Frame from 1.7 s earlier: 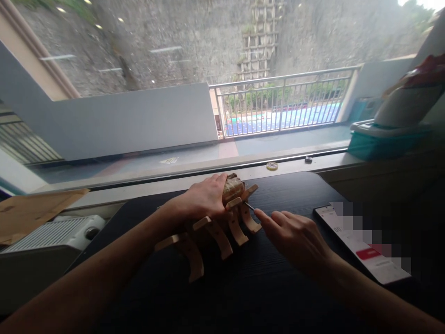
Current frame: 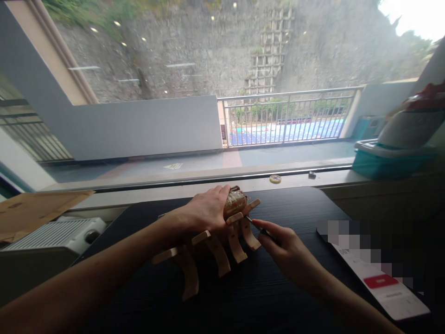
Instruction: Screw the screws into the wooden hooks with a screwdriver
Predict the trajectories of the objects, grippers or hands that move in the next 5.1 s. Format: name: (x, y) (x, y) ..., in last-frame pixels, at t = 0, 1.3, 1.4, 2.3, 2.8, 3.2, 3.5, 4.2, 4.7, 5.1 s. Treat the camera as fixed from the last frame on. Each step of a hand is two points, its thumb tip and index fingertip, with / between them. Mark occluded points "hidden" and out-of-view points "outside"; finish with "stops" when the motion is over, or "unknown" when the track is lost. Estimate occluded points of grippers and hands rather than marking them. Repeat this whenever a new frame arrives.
right hand: (260, 235)/(250, 222) (269, 227)/(265, 222) (270, 227)/(267, 223) (269, 229)/(265, 227) (269, 224)/(267, 225) (271, 231)/(266, 225) (271, 225)/(267, 227) (271, 220)/(266, 225) (269, 233)/(262, 226) (272, 233)/(266, 223)

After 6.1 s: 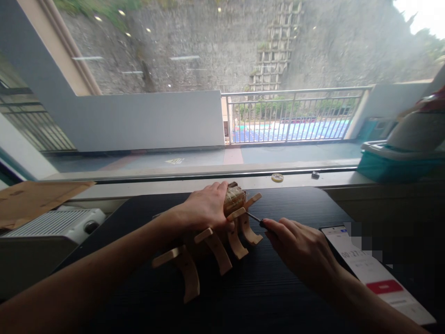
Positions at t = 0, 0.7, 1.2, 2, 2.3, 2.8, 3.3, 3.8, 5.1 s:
black-handled screwdriver: (264, 223) (264, 224) (269, 223) (269, 233) (269, 236) (266, 241) (265, 245) (264, 245) (265, 238)
left hand: (237, 226)/(233, 188) (238, 227)/(233, 191) (237, 228)/(232, 187) (225, 226)/(235, 184) (164, 205)/(171, 191) (204, 300)/(207, 281) (211, 281)/(218, 272) (217, 277)/(227, 267) (225, 218)/(236, 187)
right hand: (274, 235)/(265, 226) (278, 234)/(265, 225) (276, 232)/(268, 220) (271, 238)/(266, 231) (269, 243)/(265, 235) (265, 251)/(262, 242) (267, 253)/(262, 244) (265, 252)/(260, 242) (270, 249)/(264, 232)

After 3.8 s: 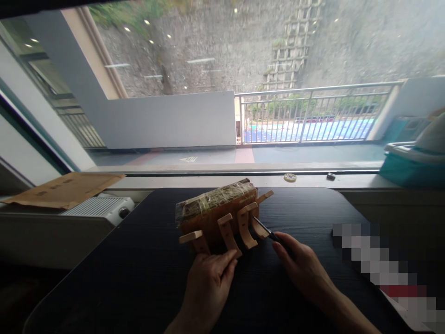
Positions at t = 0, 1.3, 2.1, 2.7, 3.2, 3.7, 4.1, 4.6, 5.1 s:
black-handled screwdriver: (275, 238) (276, 230) (271, 211) (274, 211) (271, 212) (272, 214) (278, 214) (268, 212) (274, 211)
left hand: (231, 261)/(239, 254) (240, 209)/(249, 182) (244, 195)/(247, 183) (244, 195)/(246, 180) (245, 199)/(249, 190) (244, 200)/(251, 188) (246, 202)/(251, 186) (244, 198)/(243, 193) (244, 199)/(243, 189)
right hand: (276, 243)/(271, 235) (281, 240)/(275, 225) (284, 220)/(271, 208) (281, 218)/(271, 209) (283, 222)/(268, 210) (288, 223)/(271, 212) (279, 213)/(273, 213) (281, 224)/(267, 215) (286, 221)/(273, 208)

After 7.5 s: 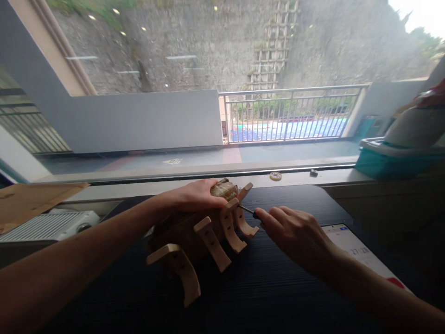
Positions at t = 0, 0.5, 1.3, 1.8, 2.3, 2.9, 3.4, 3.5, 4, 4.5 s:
right hand: (272, 224)/(257, 215) (269, 225)/(257, 211) (273, 229)/(256, 214) (262, 219)/(257, 217) (269, 225)/(257, 215) (281, 225)/(260, 216) (265, 223)/(259, 222) (269, 227)/(260, 212) (263, 221)/(257, 221) (274, 224)/(259, 220)

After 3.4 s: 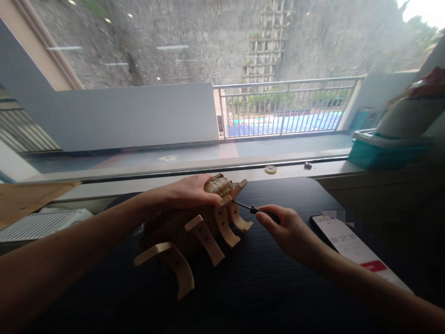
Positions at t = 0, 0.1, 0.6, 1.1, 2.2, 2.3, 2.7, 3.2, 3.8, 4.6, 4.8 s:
wooden rack with four curved hooks: (195, 228) (194, 227) (193, 229) (192, 228) (188, 226) (189, 227) (192, 227) (187, 233) (186, 235) (191, 239) (191, 239)
black-handled screwdriver: (255, 211) (255, 211) (255, 213) (250, 208) (261, 204) (261, 204) (262, 203) (262, 218) (249, 215) (257, 217) (253, 218)
left hand: (221, 200)/(220, 193) (220, 200)/(220, 193) (221, 202)/(222, 194) (220, 201)/(220, 194) (205, 188)/(213, 180) (206, 187)/(213, 180) (209, 187)/(215, 181) (217, 201)/(215, 197) (217, 200)/(215, 197) (220, 207)/(219, 199) (219, 208)/(219, 200)
right hand: (258, 215)/(253, 214) (262, 219)/(253, 205) (256, 213)/(251, 213) (266, 215)/(252, 213) (250, 219)/(250, 206) (250, 218)/(249, 206) (252, 217)/(251, 205) (272, 226)/(256, 209) (259, 220)/(248, 215) (256, 221)/(250, 215) (270, 227)/(257, 227)

